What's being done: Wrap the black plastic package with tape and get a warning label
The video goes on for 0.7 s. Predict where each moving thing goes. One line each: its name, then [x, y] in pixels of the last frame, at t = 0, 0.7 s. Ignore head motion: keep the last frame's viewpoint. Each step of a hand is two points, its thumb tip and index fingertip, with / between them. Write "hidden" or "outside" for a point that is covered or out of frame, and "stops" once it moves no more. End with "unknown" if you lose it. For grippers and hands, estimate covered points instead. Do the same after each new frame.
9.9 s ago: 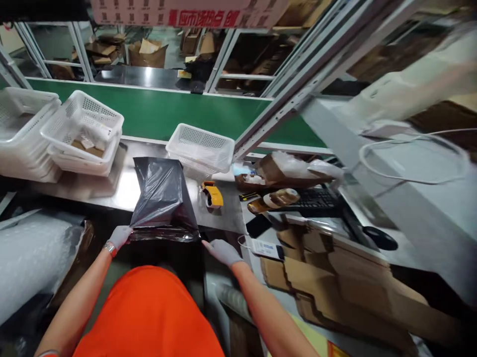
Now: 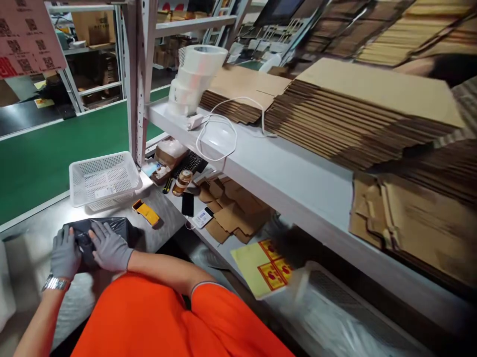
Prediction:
left hand: [75, 240]/[73, 228] [84, 248]/[71, 232]
right hand: [91, 252]/[90, 231] [159, 216]/[159, 208]

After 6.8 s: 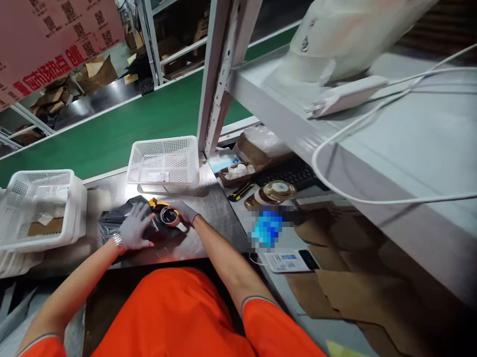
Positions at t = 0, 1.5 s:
yellow tape dispenser: [165, 212] [163, 253]
left hand: [150, 241]/[151, 215] [149, 197]/[143, 192]
right hand: [166, 207]/[165, 209] [158, 264]/[150, 260]

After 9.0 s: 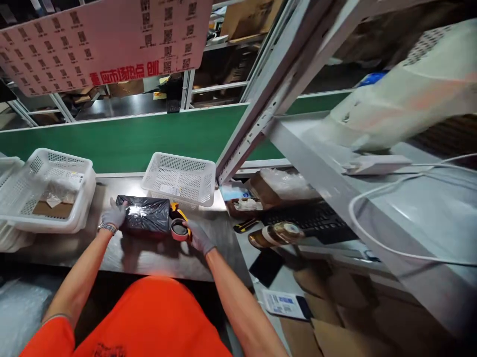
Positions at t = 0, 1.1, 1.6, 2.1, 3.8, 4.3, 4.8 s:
black plastic package: [145, 216] [143, 216] [141, 208] [134, 227] [139, 233] [155, 232] [158, 235]
yellow tape dispenser: [179, 222] [190, 262] [157, 251] [208, 240] [198, 237] stops
left hand: [124, 203]/[112, 201] [159, 247]/[162, 234] [170, 205]/[162, 202] [161, 240]/[157, 231] [106, 213]/[112, 224] [121, 236]/[116, 227] [159, 236]/[149, 218]
right hand: [182, 225]/[181, 224] [188, 259]/[177, 253] [156, 258]/[149, 253] [207, 250]/[211, 235] unknown

